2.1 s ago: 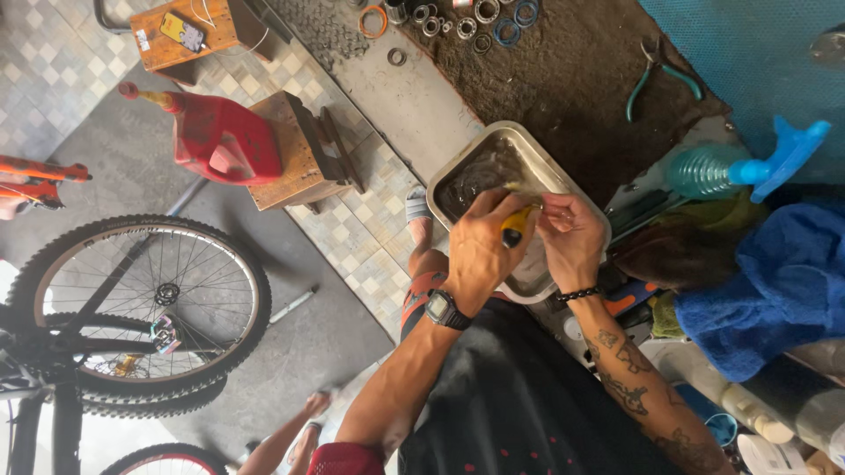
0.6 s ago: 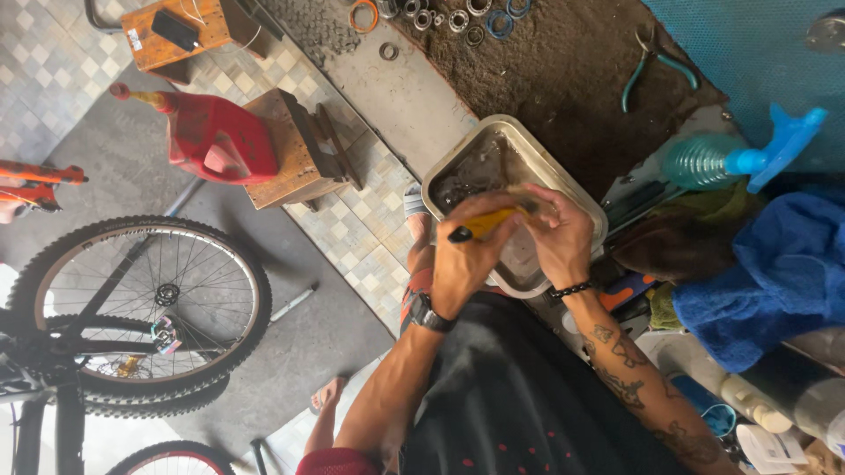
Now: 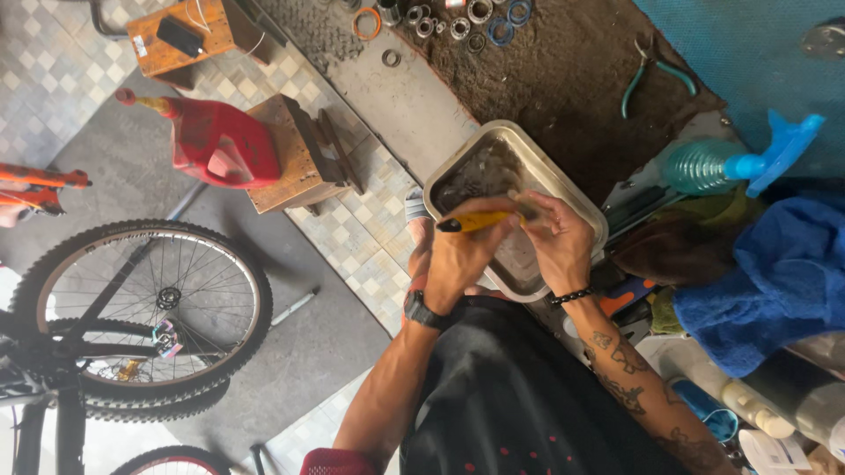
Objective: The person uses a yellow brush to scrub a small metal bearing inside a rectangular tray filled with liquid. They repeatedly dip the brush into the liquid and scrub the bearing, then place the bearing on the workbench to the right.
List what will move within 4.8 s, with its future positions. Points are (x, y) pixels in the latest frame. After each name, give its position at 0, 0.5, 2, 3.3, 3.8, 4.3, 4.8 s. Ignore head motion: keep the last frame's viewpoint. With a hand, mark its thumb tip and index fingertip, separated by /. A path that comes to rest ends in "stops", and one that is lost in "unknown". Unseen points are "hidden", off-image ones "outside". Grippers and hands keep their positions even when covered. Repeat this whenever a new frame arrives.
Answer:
left hand: (514, 221)/(511, 204) (503, 206)/(499, 192) (510, 207)/(507, 193) (497, 199)/(494, 185) (516, 218)/(513, 201) (497, 196)/(493, 183) (509, 209)/(508, 194)
right hand: (518, 220)/(526, 192) (525, 218)/(534, 190) (524, 215)/(534, 191) (532, 215)/(538, 191) (519, 218)/(531, 194) (533, 210)/(541, 192) (528, 219)/(537, 197)

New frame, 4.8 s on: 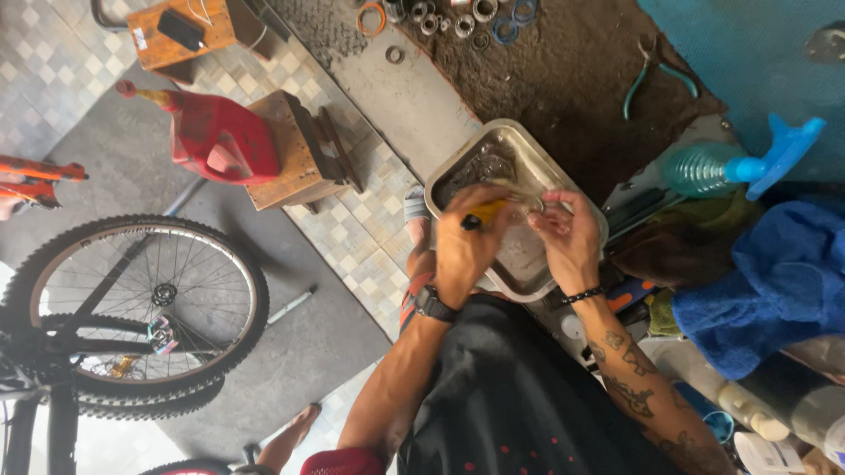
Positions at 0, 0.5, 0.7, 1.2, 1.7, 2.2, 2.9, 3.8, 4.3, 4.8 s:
yellow brush with black tip: (487, 211) (481, 205) (494, 214) (487, 216) (483, 201) (505, 211) (490, 198) (483, 202) (489, 208) (489, 206)
left hand: (513, 208)/(513, 193) (494, 198)/(488, 183) (522, 210)/(515, 193) (523, 217)/(520, 202) (507, 198)/(504, 184) (526, 206)/(522, 190) (522, 204)/(518, 188) (520, 210)/(519, 195) (515, 205)/(513, 191) (508, 204)/(505, 189)

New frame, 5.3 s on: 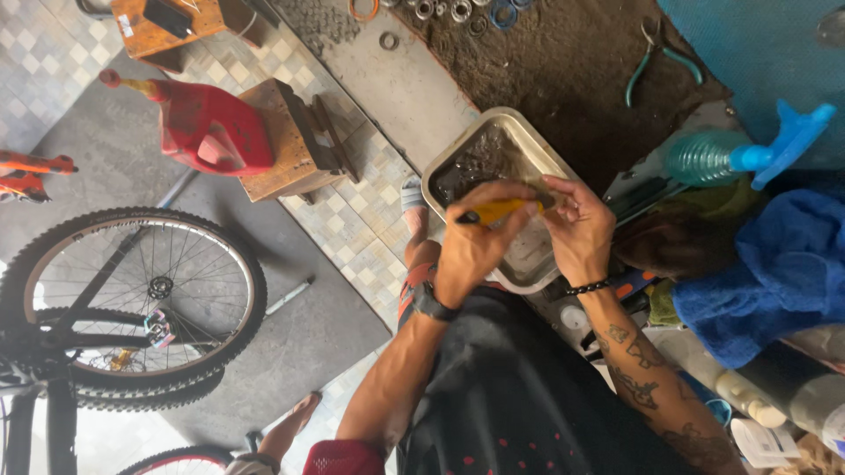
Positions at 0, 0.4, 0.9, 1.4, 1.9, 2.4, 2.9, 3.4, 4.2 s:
yellow brush with black tip: (498, 210) (497, 206) (486, 199) (478, 187) (490, 206) (480, 189) (497, 205) (494, 195) (480, 188)
small metal ball bearing: (548, 201) (550, 206) (538, 198) (539, 198) (540, 199) (536, 188) (533, 194) (535, 188) (542, 183)
left hand: (526, 201)/(521, 186) (527, 199)/(523, 184) (525, 200)/(523, 184) (507, 193)/(506, 177) (515, 197)/(511, 182) (516, 193)/(510, 180) (517, 193)/(509, 177) (504, 188)/(503, 169) (502, 187)/(498, 173)

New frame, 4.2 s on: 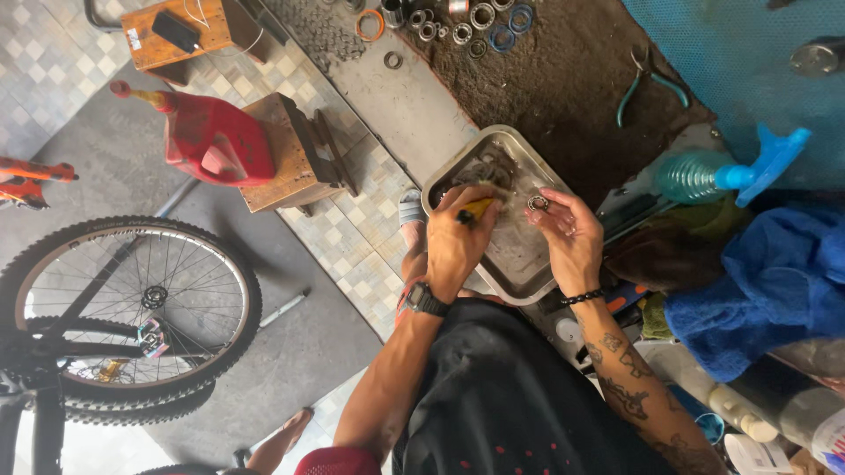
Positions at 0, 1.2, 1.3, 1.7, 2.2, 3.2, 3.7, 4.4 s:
yellow brush with black tip: (478, 207) (480, 212) (485, 207) (492, 219) (475, 210) (491, 205) (488, 217) (484, 212)
left hand: (499, 207)/(496, 193) (496, 202)/(494, 187) (500, 203)/(497, 189) (517, 212)/(514, 196) (512, 218)/(509, 205) (511, 201)/(506, 189) (512, 211)/(509, 198) (504, 210)/(497, 196)

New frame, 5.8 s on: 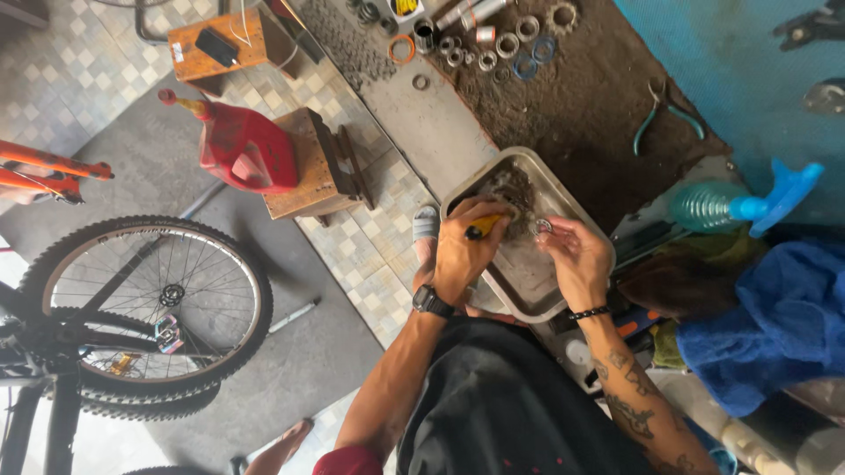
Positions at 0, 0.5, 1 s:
yellow brush with black tip: (487, 224) (498, 223) (505, 232)
left hand: (512, 223)/(512, 210) (527, 231)/(528, 215) (525, 226)/(526, 211)

